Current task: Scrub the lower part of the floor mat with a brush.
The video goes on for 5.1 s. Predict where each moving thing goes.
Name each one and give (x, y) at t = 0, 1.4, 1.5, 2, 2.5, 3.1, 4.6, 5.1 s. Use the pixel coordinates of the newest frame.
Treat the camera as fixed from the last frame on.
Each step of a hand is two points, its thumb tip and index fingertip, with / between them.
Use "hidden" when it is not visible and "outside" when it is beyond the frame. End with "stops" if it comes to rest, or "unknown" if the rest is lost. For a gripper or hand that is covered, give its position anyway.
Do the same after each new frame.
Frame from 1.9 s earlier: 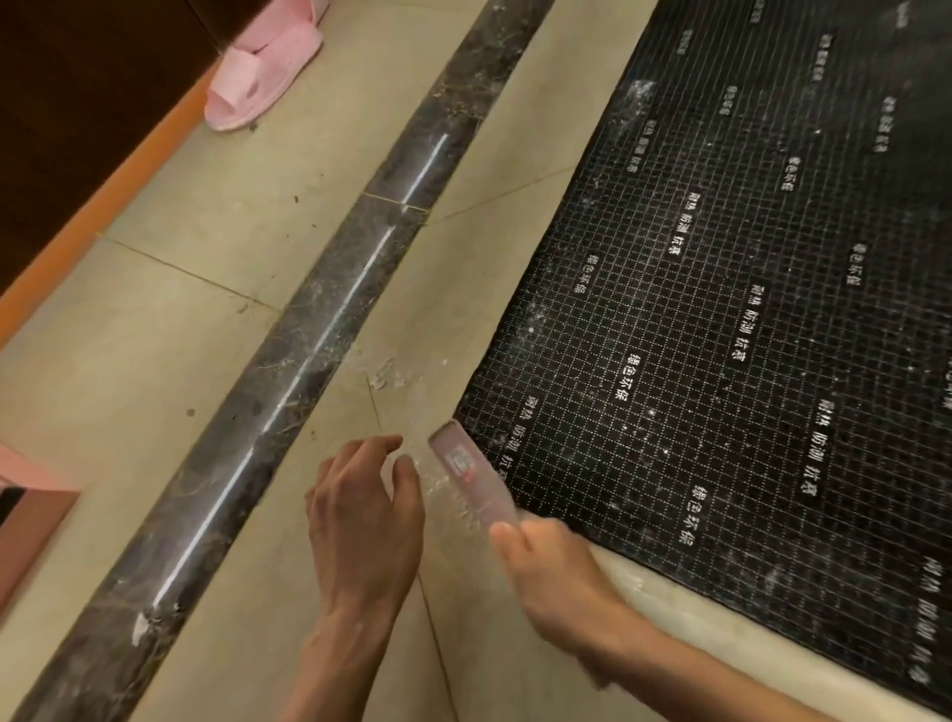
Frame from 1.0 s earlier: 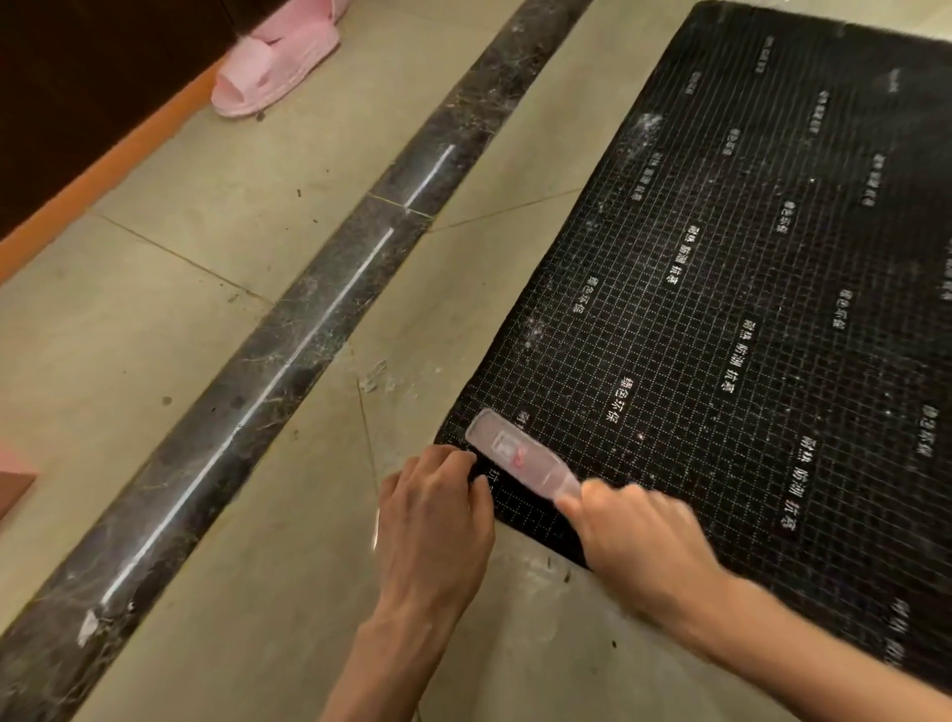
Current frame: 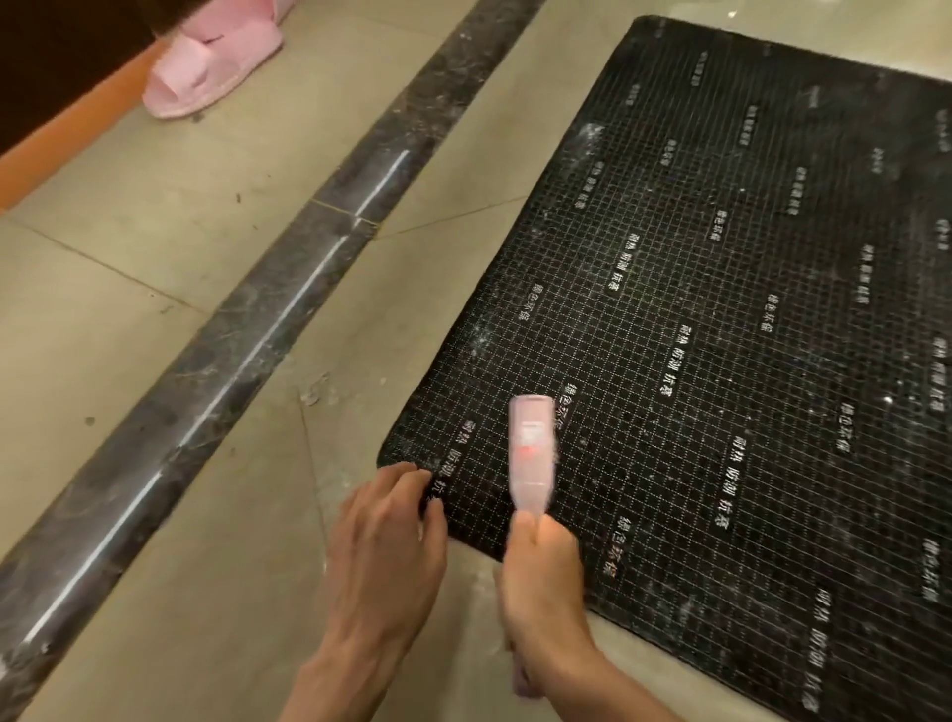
pink scrub brush: (533, 473) (496, 486) (544, 495) (520, 467) (487, 498) (624, 566) (694, 585) (644, 565)
left hand: (435, 503)/(432, 478) (444, 525)/(430, 495) (459, 519)/(433, 484) (476, 517)/(438, 483) (461, 516)/(433, 486) (472, 515)/(434, 475) (606, 575)/(567, 488) (601, 575)/(563, 489)
right hand: (523, 510)/(500, 546) (500, 517)/(487, 572) (550, 524)/(534, 574) (524, 502)/(499, 543) (482, 536)/(453, 576) (607, 607)/(571, 645) (683, 628)/(659, 682) (650, 614)/(645, 683)

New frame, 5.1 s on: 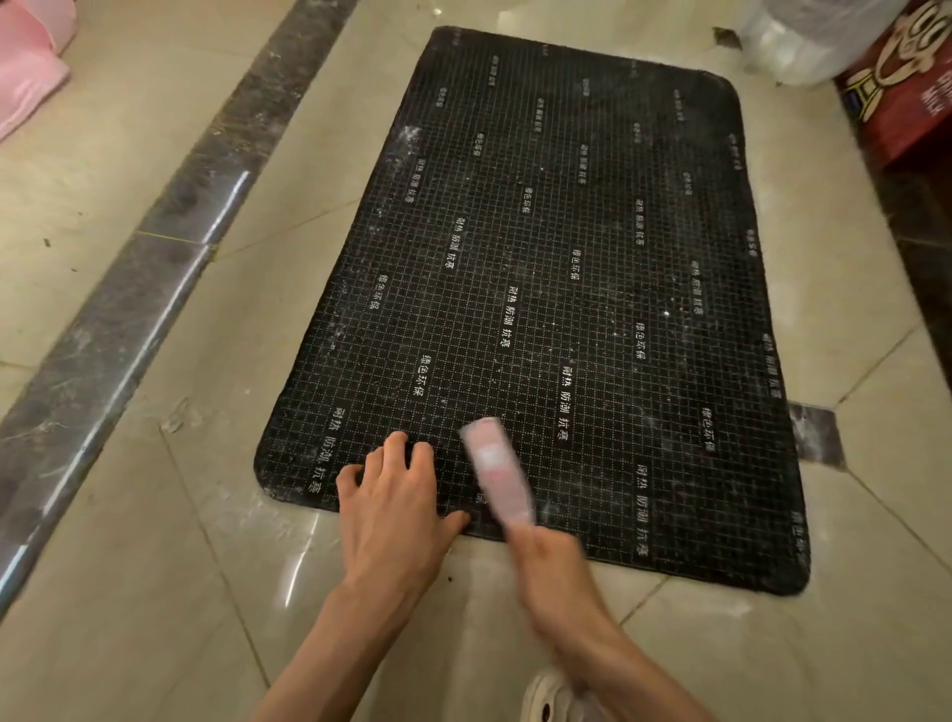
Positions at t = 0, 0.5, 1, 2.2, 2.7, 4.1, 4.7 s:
pink scrub brush: (504, 485) (525, 446) (503, 469) (520, 468) (661, 481) (602, 461) (712, 491)
right hand: (516, 523)/(515, 575) (529, 479)/(511, 513) (511, 499)/(500, 534) (520, 498)/(500, 535) (637, 519)/(622, 541) (584, 496)/(565, 522) (683, 523)/(670, 545)

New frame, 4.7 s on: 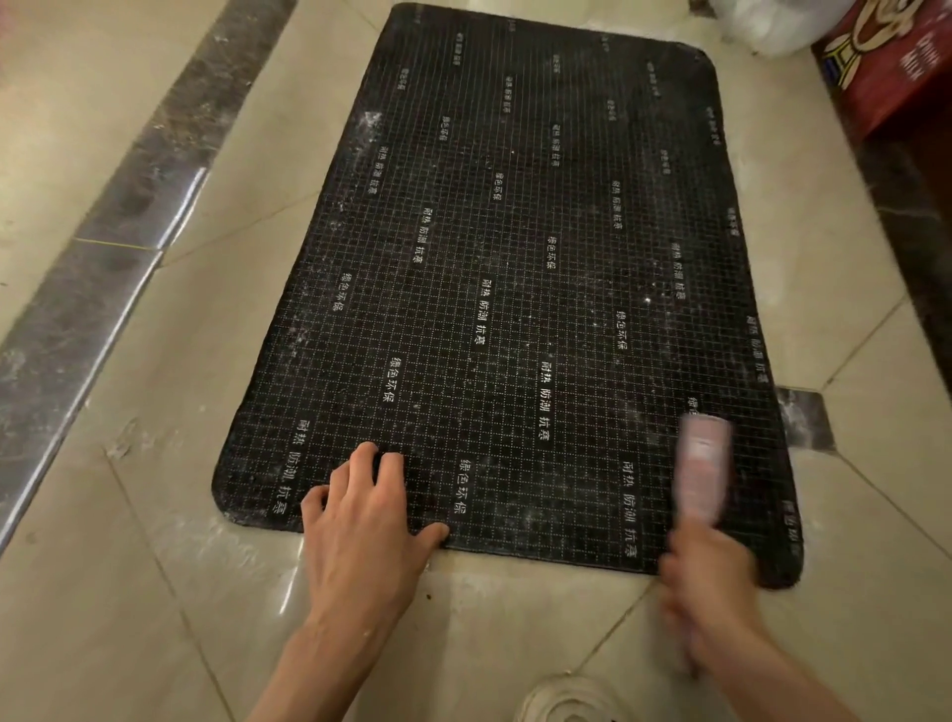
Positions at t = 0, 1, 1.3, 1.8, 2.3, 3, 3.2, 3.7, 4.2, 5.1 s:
pink scrub brush: (699, 485) (683, 516) (484, 498) (493, 483) (403, 468) (331, 488) (265, 463) (364, 410) (409, 416) (562, 442)
left hand: (452, 531)/(401, 462) (451, 531)/(399, 462) (451, 530)/(399, 460) (429, 539)/(375, 498) (365, 510)/(346, 523) (320, 516)/(313, 533) (313, 515)/(305, 531) (315, 502)/(304, 521) (357, 496)/(340, 497) (422, 503)/(387, 482)
right hand: (671, 520)/(658, 545) (686, 546)/(691, 610) (501, 524)/(532, 580) (520, 496)/(576, 546) (432, 478)/(476, 512) (361, 489)/(408, 518) (290, 446)/(343, 466) (397, 405)/(439, 436) (435, 418)/(479, 452) (582, 457)/(609, 515)

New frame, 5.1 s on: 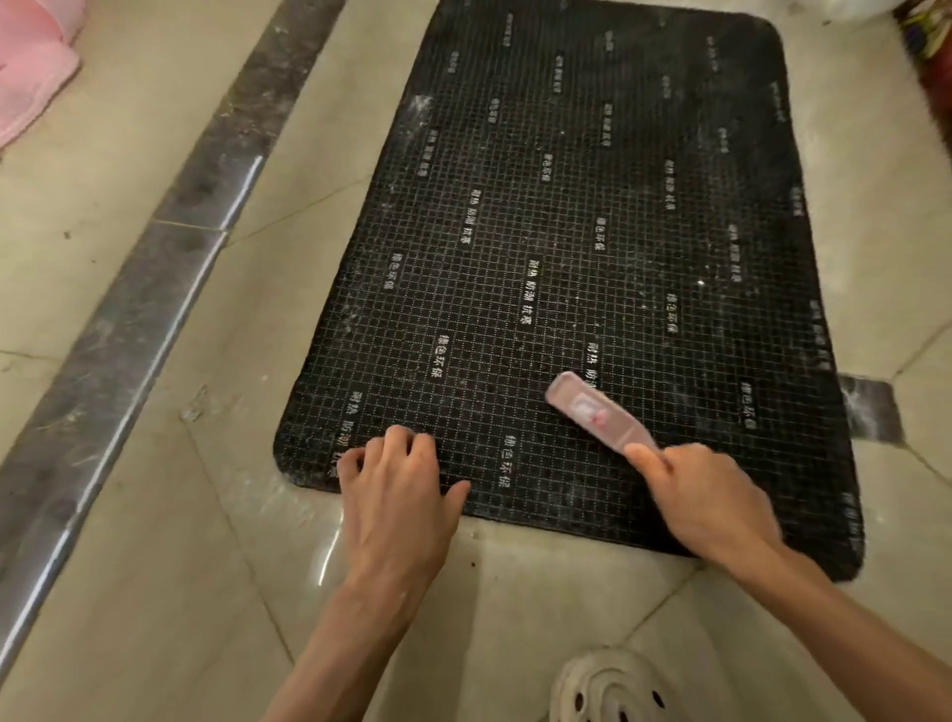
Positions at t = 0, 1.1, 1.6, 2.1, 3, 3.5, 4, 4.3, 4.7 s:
pink scrub brush: (610, 421) (772, 447) (764, 486) (824, 496) (832, 380) (749, 383) (714, 369) (728, 288) (801, 423)
left hand: (470, 474)/(436, 453) (551, 463)/(528, 447) (557, 460)/(531, 440) (714, 433)/(685, 410) (681, 415)/(665, 379) (672, 401)/(646, 350) (671, 399)/(649, 341) (673, 399)/(651, 344) (712, 433)/(694, 363)
right hand: (631, 436)/(657, 496) (792, 461)/(795, 529) (795, 506)/(801, 566) (837, 545)/(836, 589) (828, 420)/(817, 439) (752, 424)/(743, 449) (716, 402)/(694, 439) (727, 322)/(705, 337) (794, 456)/(789, 492)

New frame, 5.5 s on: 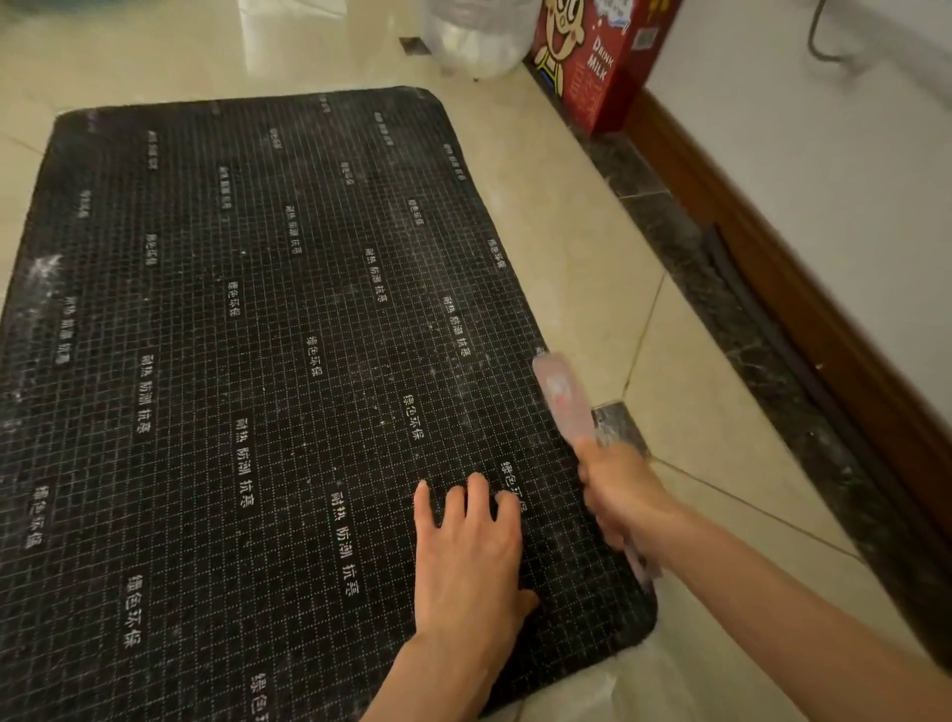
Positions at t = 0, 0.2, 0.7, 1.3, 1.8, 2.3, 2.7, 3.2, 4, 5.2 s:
pink scrub brush: (570, 409) (612, 515) (592, 440) (595, 475) (580, 459) (621, 567) (628, 568) (668, 580) (645, 623) (571, 603)
left hand: (539, 576)/(509, 478) (535, 574)/(507, 477) (537, 578)/(505, 477) (536, 579)/(505, 483) (538, 583)/(507, 487) (508, 588)/(485, 504) (479, 624)/(458, 546) (478, 631)/(458, 553) (467, 644)/(455, 544) outside/(373, 616)
right hand: (581, 440)/(576, 480) (620, 544)/(633, 602) (598, 465)/(610, 517) (599, 503)/(621, 562) (589, 496)/(592, 535) (640, 597)/(656, 675) (655, 596)/(671, 673) (690, 614)/(686, 679) (672, 663)/(684, 714) (600, 630)/(625, 708)

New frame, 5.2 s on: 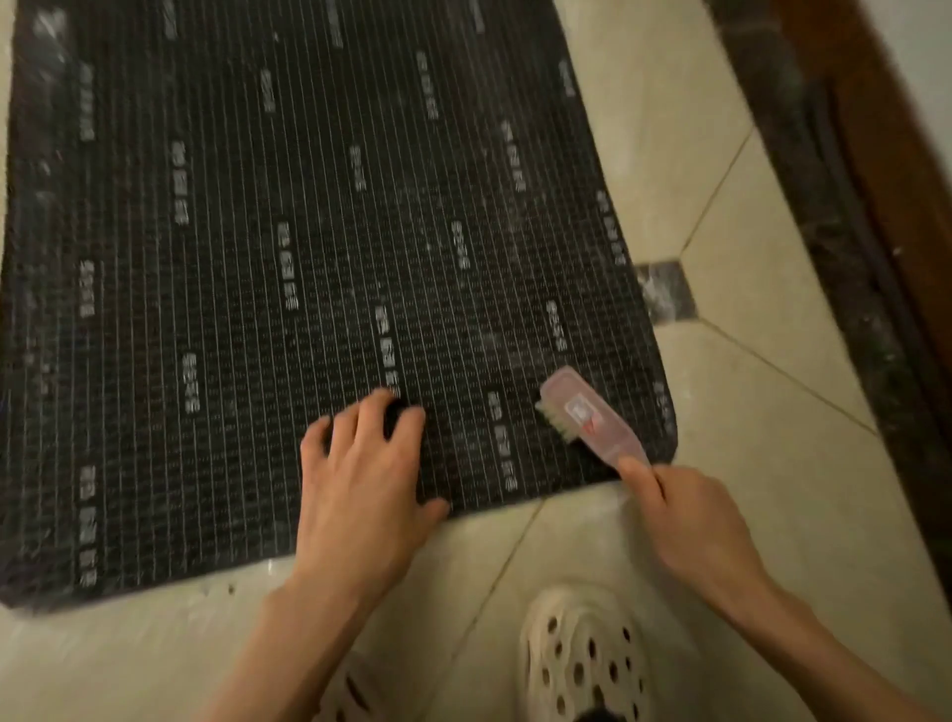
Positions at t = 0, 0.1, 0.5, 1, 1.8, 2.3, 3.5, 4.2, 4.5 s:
pink scrub brush: (601, 426) (548, 434) (538, 425) (448, 484) (529, 439) (513, 392) (238, 548) (119, 352) (60, 525)
left hand: (446, 508)/(414, 414) (452, 497)/(418, 413) (448, 496)/(418, 408) (395, 500)/(362, 421) (311, 473)/(294, 429) (272, 467)/(266, 434) (137, 514)/(117, 481) outside outside
right hand: (628, 447)/(636, 512) (574, 454)/(580, 513) (557, 450)/(568, 514) (481, 505)/(508, 556) (556, 452)/(592, 510) (529, 407)/(572, 465) (264, 543)/(332, 560) (186, 352)/(229, 373) (127, 487)/(177, 493)

